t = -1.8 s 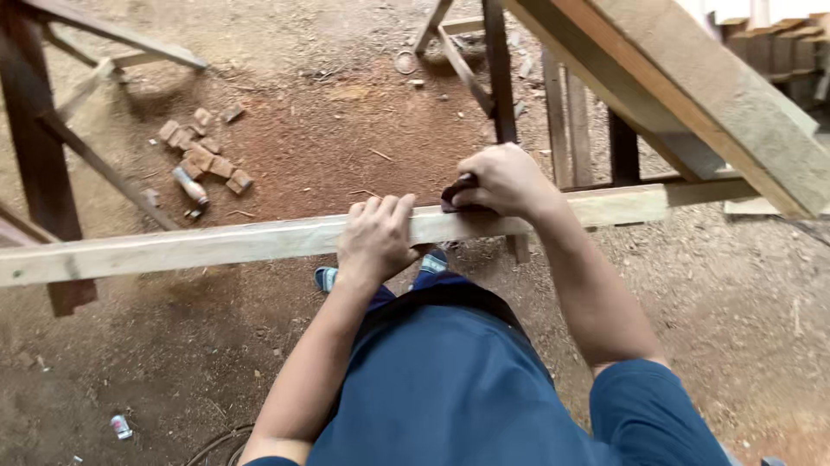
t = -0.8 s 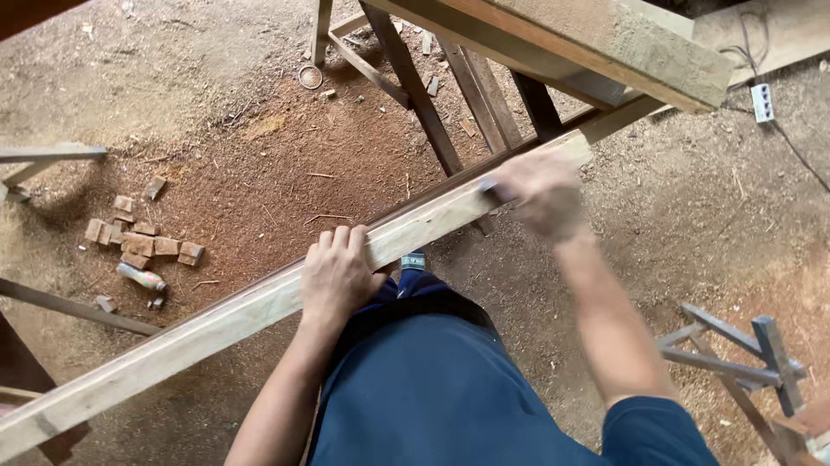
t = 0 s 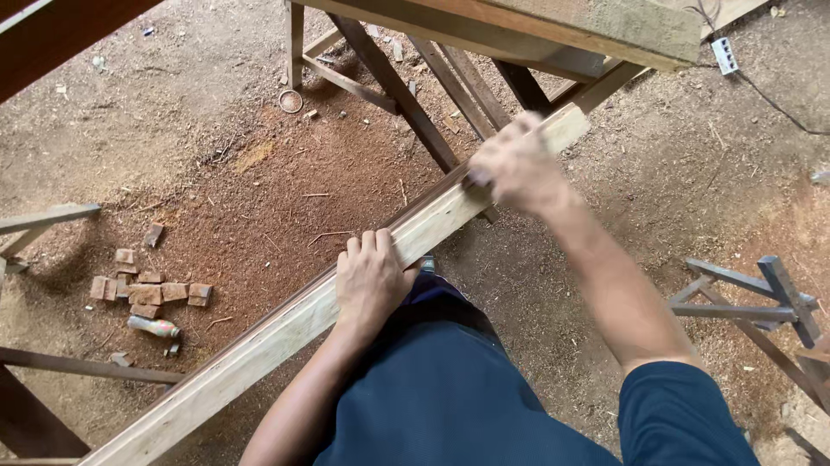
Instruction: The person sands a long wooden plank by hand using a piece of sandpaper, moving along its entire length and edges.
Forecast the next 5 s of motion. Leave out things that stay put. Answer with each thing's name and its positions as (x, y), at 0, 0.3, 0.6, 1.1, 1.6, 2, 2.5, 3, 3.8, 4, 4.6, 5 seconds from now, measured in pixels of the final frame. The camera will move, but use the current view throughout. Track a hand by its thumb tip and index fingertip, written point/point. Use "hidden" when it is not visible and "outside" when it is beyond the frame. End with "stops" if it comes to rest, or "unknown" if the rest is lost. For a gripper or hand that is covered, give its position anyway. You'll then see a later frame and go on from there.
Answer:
folded dark sandpaper: (479, 180) (536, 138) (483, 187) (538, 153) (586, 112) (523, 156) (559, 110) (565, 116) (512, 143) (504, 171) (509, 166) (520, 166)
left hand: (423, 267)/(381, 244) (420, 268)/(387, 240) (455, 267)/(404, 187) (467, 225)/(451, 184) (478, 226)/(458, 177) (479, 220)/(457, 171) (482, 220)/(457, 171) (477, 217)/(453, 168) (449, 203)/(433, 170) (458, 205)/(431, 180) (484, 214)/(429, 174) (477, 214)/(431, 166)
right hand: (480, 172)/(481, 177) (538, 124)/(531, 131) (491, 171)/(487, 176) (547, 133)/(542, 141) (589, 86)/(600, 103) (536, 131)/(535, 145) (571, 100)/(573, 104) (571, 101)/(561, 102) (465, 188)/(464, 185) (501, 163)/(509, 165) (518, 153)/(516, 155) (519, 159)/(528, 163)

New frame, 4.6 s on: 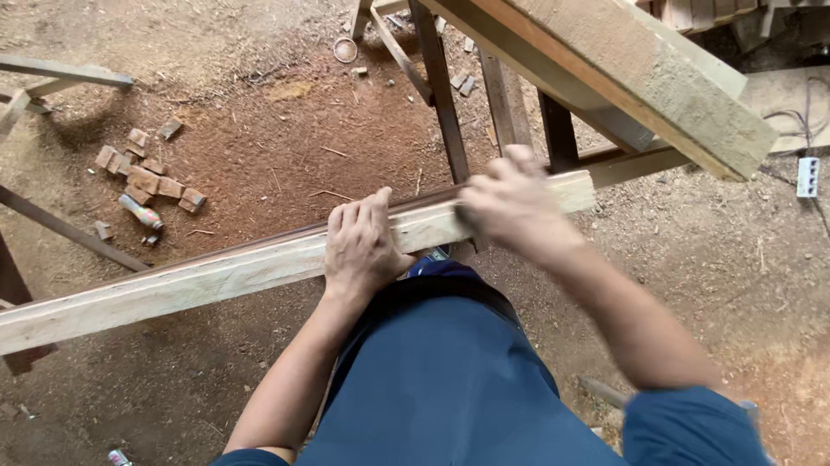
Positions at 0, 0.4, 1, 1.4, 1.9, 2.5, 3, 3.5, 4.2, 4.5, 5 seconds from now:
folded dark sandpaper: (467, 215) (476, 219) (514, 202) (561, 187) (447, 224) (389, 225) (274, 254) (380, 214) (392, 212) (276, 257) (328, 235)
left hand: (425, 250)/(383, 190) (420, 247)/(386, 183) (413, 266)/(376, 177) (414, 266)/(377, 174) (398, 242)/(374, 167) (398, 296)/(338, 179) (250, 290)/(211, 252) (242, 284)/(203, 249) (247, 284)/(216, 225) (247, 285)/(216, 227) (315, 244)/(317, 221)
right hand: (480, 206)/(479, 206) (478, 212)/(486, 220) (522, 190)/(524, 194) (563, 183)/(569, 184) (461, 211)/(453, 215) (393, 214)/(398, 217) (271, 241)/(279, 251) (361, 205)/(390, 213) (371, 217)/(378, 205) (271, 269)/(259, 245) (356, 215)/(339, 211)

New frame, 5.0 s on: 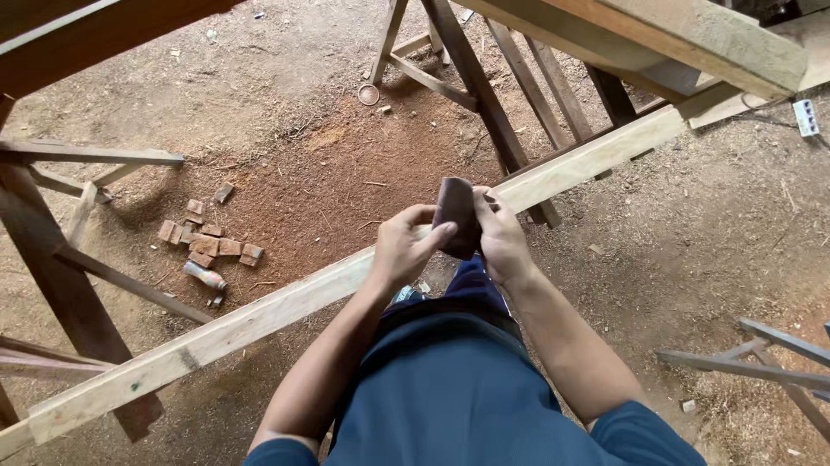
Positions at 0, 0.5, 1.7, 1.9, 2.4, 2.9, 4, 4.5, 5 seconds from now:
folded dark sandpaper: (456, 216) (513, 206) (568, 195) (668, 129) (624, 132) (662, 137) (554, 213) (548, 215) (542, 181)
left hand: (450, 226)/(440, 208) (499, 238)/(501, 215) (508, 222)/(483, 182) (512, 222)/(478, 199) (515, 224)/(473, 197) (515, 228)/(471, 197) (498, 230)/(470, 195) (507, 229)/(470, 195) (506, 231)/(469, 197)
right hand: (484, 189)/(461, 192) (505, 235)/(504, 190) (565, 190)/(558, 165) (658, 127)/(661, 105) (603, 138)/(598, 119) (642, 130)/(644, 116) (549, 218)/(550, 191) (558, 210)/(552, 183) (539, 184)/(538, 159)

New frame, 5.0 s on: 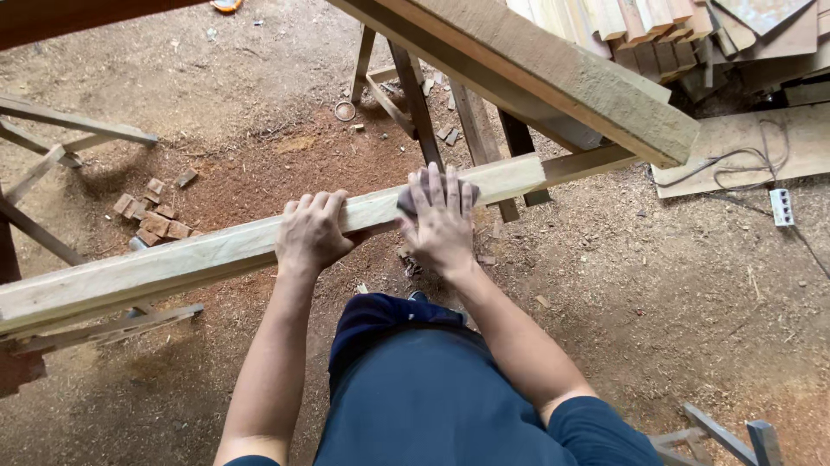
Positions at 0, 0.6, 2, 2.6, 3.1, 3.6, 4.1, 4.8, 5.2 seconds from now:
folded dark sandpaper: (425, 198) (503, 165) (535, 132) (530, 158) (533, 173) (532, 178) (431, 187) (523, 166) (528, 145)
left hand: (372, 236)/(342, 194) (357, 229)/(339, 195) (373, 230)/(334, 199) (372, 232)/(331, 202) (372, 230)/(331, 202) (370, 228)/(330, 201) (345, 207)/(327, 198) (337, 202)/(335, 197) (335, 205)/(332, 199)
right hand: (419, 199)/(427, 176) (467, 185)/(483, 167) (535, 140)/(520, 148) (526, 161)/(528, 137) (532, 181)/(537, 157) (527, 178)/(536, 153) (426, 190)/(413, 187) (510, 159)/(513, 138) (528, 162)/(534, 136)

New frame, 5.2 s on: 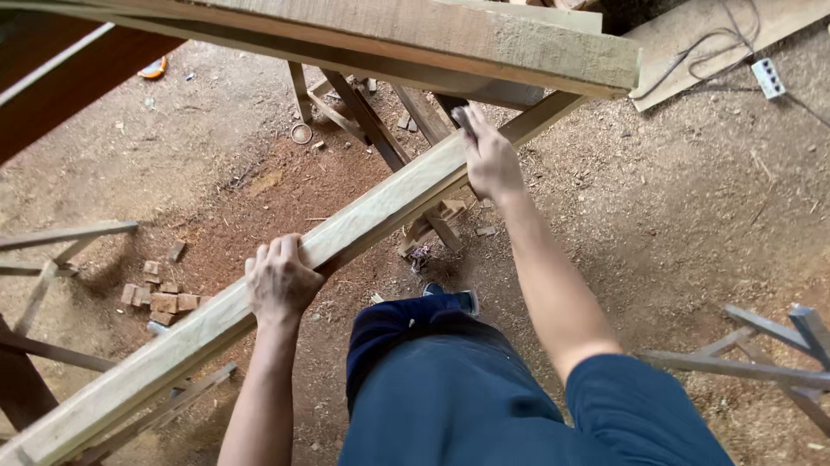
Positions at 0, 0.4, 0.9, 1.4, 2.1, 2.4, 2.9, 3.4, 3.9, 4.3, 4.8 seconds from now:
folded dark sandpaper: (463, 120) (452, 109) (456, 112) (381, 205) (376, 191) (430, 141) (444, 158) (293, 295) (292, 270) (313, 229) (304, 246)
left hand: (300, 250)/(297, 244) (310, 251)/(294, 243) (322, 251)/(298, 250) (301, 244)/(299, 246) (307, 245)/(297, 243) (312, 247)/(296, 244) (334, 277)/(294, 245) (259, 339)/(185, 313) (241, 340)/(194, 329) (244, 334)/(193, 323) (199, 325)/(203, 318)
right hand: (469, 137)/(466, 109) (458, 122)/(452, 126) (461, 129)/(456, 116) (380, 203)/(363, 190) (388, 205)/(352, 180) (409, 153)/(397, 142) (438, 172)/(435, 135) (308, 293)/(298, 257) (284, 279)/(276, 257) (294, 245)/(299, 232) (276, 267)/(294, 221)

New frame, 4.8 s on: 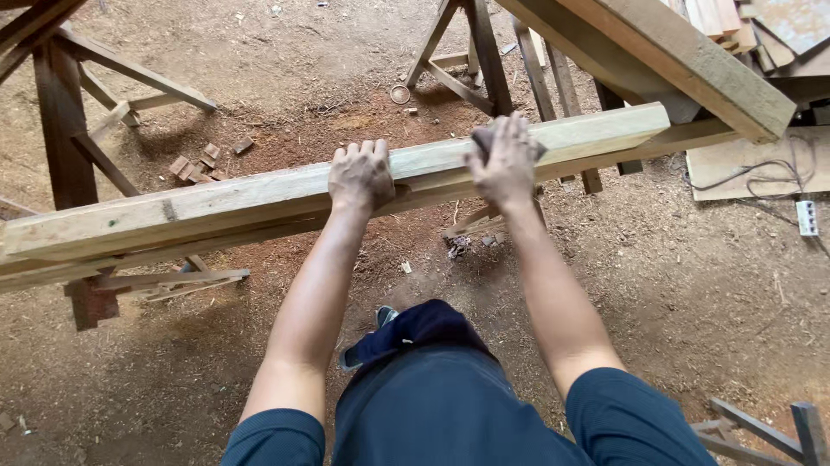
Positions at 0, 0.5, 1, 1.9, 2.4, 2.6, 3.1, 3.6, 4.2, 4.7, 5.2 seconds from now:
folded dark sandpaper: (495, 142) (472, 148) (498, 148) (478, 157) (458, 169) (494, 160) (515, 148) (522, 143) (505, 149) (445, 168) (431, 171)
left hand: (378, 160)/(376, 159) (397, 174)/(371, 163) (395, 177)/(373, 166) (369, 172)/(367, 168) (394, 189)/(368, 167) (395, 188)/(373, 169) (396, 189)/(369, 167) (404, 193)/(371, 171) (407, 195)/(379, 167) (416, 195)/(420, 150) (445, 203)/(427, 159)
right hand: (464, 147)/(496, 119) (443, 155)/(467, 141) (470, 144)/(485, 122) (443, 165)/(468, 143) (424, 187)/(445, 164) (447, 165)/(477, 142) (466, 153)/(504, 129) (467, 160)/(505, 138) (453, 171)/(490, 163) (418, 199)/(420, 163) (474, 206)/(491, 164)

